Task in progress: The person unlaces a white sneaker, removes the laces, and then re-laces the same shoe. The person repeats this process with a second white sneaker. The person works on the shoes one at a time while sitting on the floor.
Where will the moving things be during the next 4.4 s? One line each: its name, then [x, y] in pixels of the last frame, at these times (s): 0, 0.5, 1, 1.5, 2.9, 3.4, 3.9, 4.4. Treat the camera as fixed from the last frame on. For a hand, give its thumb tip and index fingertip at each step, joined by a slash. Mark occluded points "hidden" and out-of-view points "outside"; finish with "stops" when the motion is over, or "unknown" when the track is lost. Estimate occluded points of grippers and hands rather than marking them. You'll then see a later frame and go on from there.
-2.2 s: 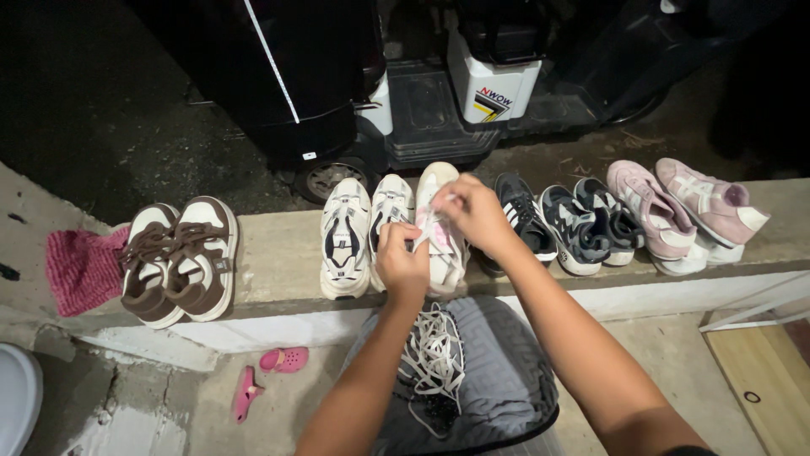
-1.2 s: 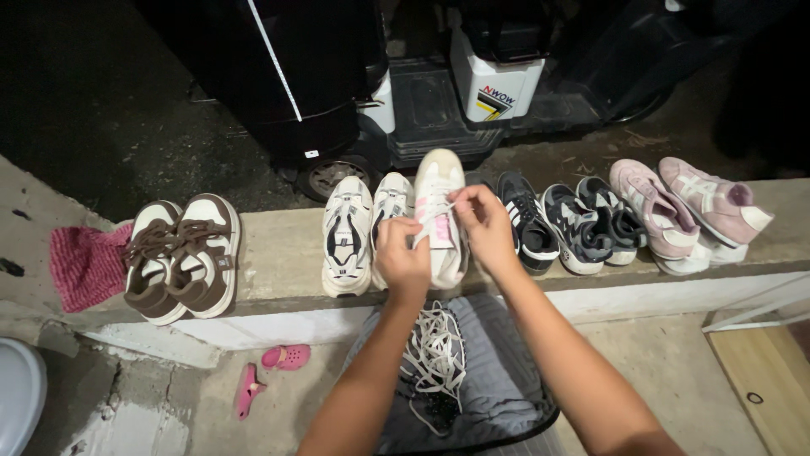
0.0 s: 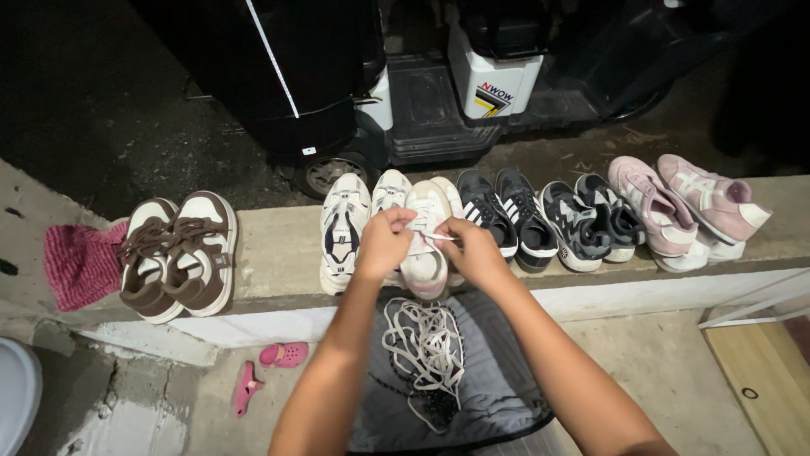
white sneaker with pink stripes: [427, 238] [428, 240] [423, 223] [454, 222] [451, 236] stops
white shoelace: [428, 232] [433, 231] [423, 211] [449, 219] [451, 249] [451, 251] [454, 222] [437, 229]
left hand: [408, 231]/[413, 215] [428, 232]/[428, 227] [405, 198]/[408, 191] [415, 238]/[429, 234] [445, 212]/[448, 211] [454, 238]/[457, 227] [457, 244]/[438, 238] [439, 193]/[434, 198]
right hand: [436, 242]/[439, 233] [443, 233]/[450, 230] [465, 205]/[455, 210] [480, 196]/[446, 200] [467, 223]/[454, 206] [469, 222]/[459, 200] [463, 224]/[469, 201] [457, 225]/[466, 198]

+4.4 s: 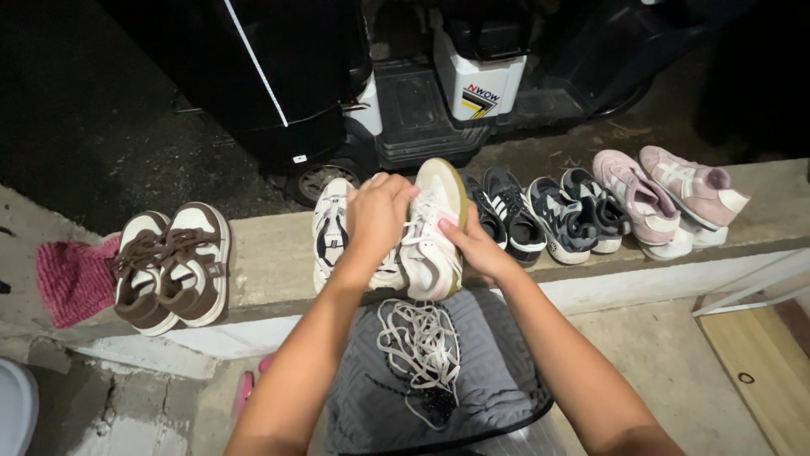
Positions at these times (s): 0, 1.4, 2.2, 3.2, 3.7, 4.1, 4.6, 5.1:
white sneaker with pink stripes: [435, 231] [442, 235] [451, 232] [450, 228] [449, 235] [451, 239] [456, 242] [457, 235]
white shoelace: [420, 225] [426, 224] [442, 219] [446, 221] [441, 223] [442, 224] [429, 227] [453, 226]
left hand: [420, 190]/[416, 195] [422, 197]/[422, 184] [420, 214]/[412, 223] [433, 217]/[424, 213] [427, 225]/[419, 222] [425, 223]/[417, 220] [390, 191]/[396, 193] [420, 236]/[446, 227]
right hand: [441, 221]/[450, 195] [450, 226]/[461, 197] [469, 216]/[468, 197] [468, 215]/[467, 192] [465, 222]/[464, 202] [469, 227]/[465, 208] [475, 230]/[472, 209] [477, 222]/[477, 199]

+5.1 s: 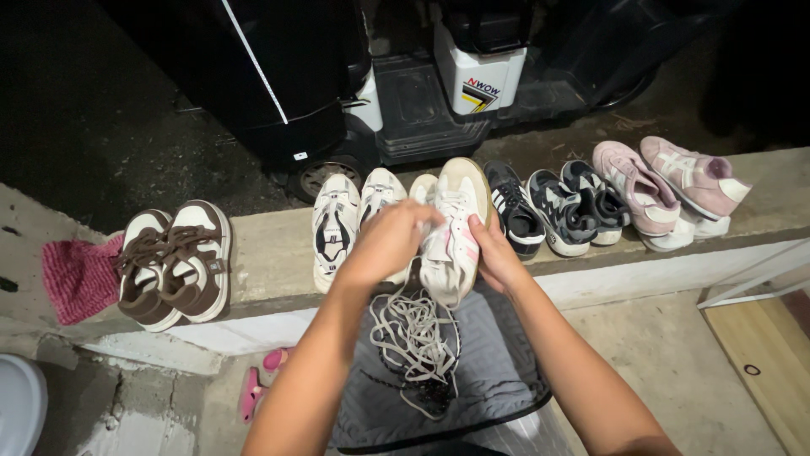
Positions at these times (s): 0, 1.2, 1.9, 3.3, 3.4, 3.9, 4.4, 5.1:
white shoelace: [449, 223] [441, 227] [433, 214] [433, 219] [441, 214] [434, 214] [435, 212] [420, 216]
left hand: [416, 233]/[442, 224] [433, 218]/[443, 211] [419, 180]/[423, 174] [420, 195]/[423, 191] [429, 210]/[436, 207] [414, 208]/[418, 205] [429, 215]/[428, 212] [408, 205]/[401, 206]
right hand: [474, 218]/[474, 194] [463, 221]/[466, 197] [467, 223]/[466, 201] [471, 219]/[464, 204] [476, 214]/[462, 202] [474, 214]/[458, 202] [462, 218]/[457, 199] [452, 226]/[454, 203]

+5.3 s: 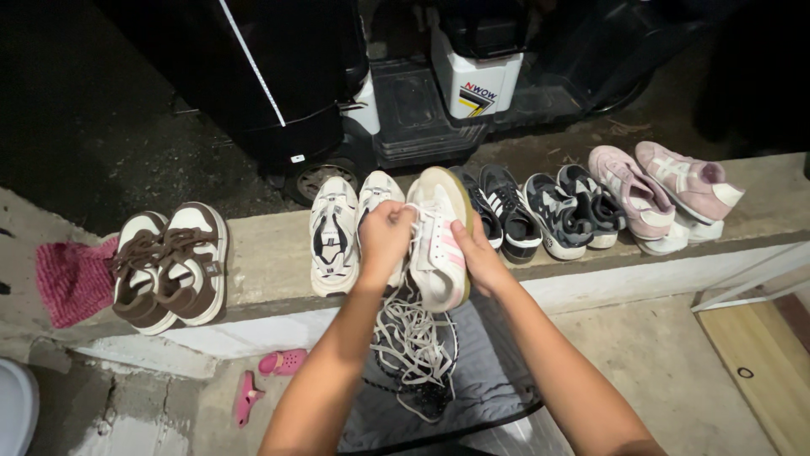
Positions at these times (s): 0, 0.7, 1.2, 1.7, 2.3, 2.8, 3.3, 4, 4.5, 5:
white sneaker with pink stripes: [440, 239] [452, 249] [458, 247] [464, 241] [459, 241] [456, 238] [454, 245] stops
white shoelace: [423, 220] [419, 225] [426, 219] [433, 226] [433, 222] [442, 219] [425, 277] [424, 249] [431, 213] [429, 231]
left hand: [409, 209]/[410, 211] [403, 203]/[383, 215] [392, 173]/[396, 168] [429, 235]/[427, 210] [426, 220]/[416, 204] [448, 224]/[438, 229] [442, 217]/[439, 216] [434, 215]/[435, 210] [429, 204]/[427, 198] [429, 199]/[429, 198]
right hand: [456, 221]/[455, 202] [473, 226]/[460, 212] [480, 225]/[461, 217] [488, 221]/[465, 214] [481, 223]/[466, 212] [476, 221]/[463, 211] [472, 222]/[460, 209] [466, 226]/[455, 216] stops

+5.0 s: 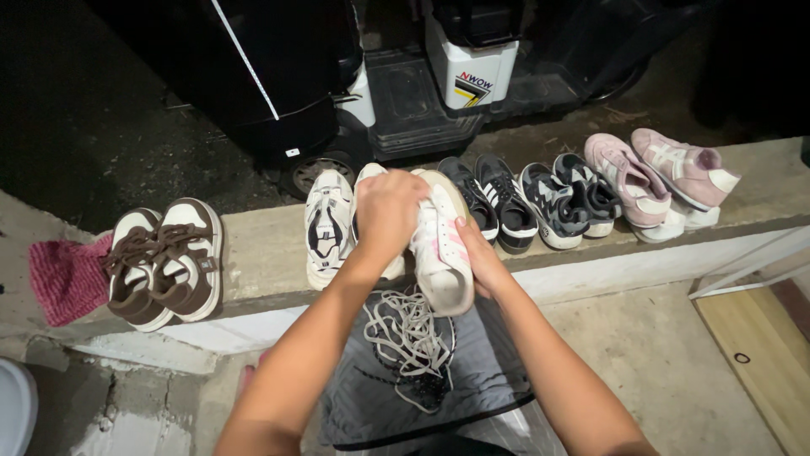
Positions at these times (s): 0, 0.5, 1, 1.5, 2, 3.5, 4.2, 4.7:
white shoelace: [421, 225] [408, 254] [410, 268] [412, 269] [407, 218] [422, 226] [421, 222] [426, 211]
left hand: [421, 193]/[421, 192] [430, 216]/[429, 211] [437, 229]/[442, 206] [435, 225]/[432, 219] [340, 168]/[343, 167] [416, 213]/[422, 213] [419, 218]/[415, 214] [424, 206]/[415, 200]

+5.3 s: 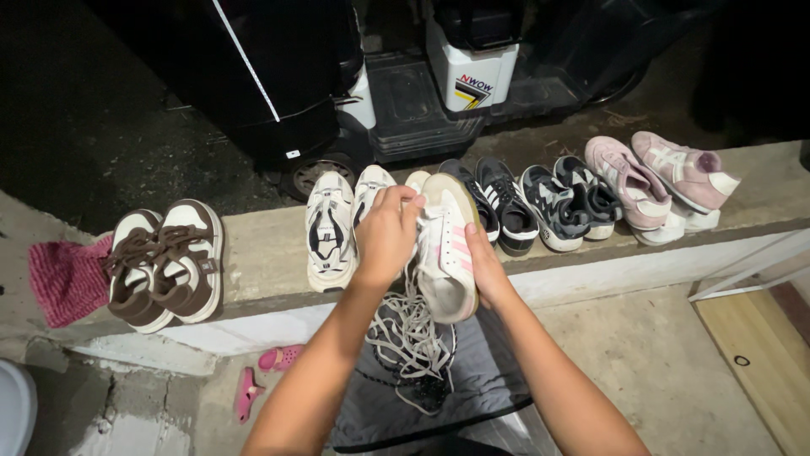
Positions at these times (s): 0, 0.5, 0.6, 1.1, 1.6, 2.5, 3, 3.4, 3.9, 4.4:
white sneaker with pink stripes: [448, 248] [446, 250] [447, 248] [450, 247] [453, 253] [453, 255] [454, 255] [454, 255] [451, 255] [446, 265]
white shoelace: [424, 218] [422, 215] [428, 222] [426, 221] [424, 227] [423, 234] [416, 230] [427, 230] [437, 231] [427, 238]
left hand: [416, 205]/[412, 201] [406, 205]/[402, 197] [421, 219]/[412, 206] [414, 213]/[391, 204] [384, 194]/[382, 196] [417, 225]/[416, 221] [376, 206]/[380, 205] [421, 221]/[412, 201] [443, 228]/[434, 228] [436, 238]/[431, 230]
right hand: [472, 226]/[456, 219] [473, 228]/[448, 227] [474, 227]/[449, 226] [478, 225]/[452, 224] [480, 230]/[456, 229] [482, 234]/[454, 236] [483, 234]/[456, 235] [482, 234]/[454, 234] [478, 233]/[457, 227] [468, 240]/[450, 235]

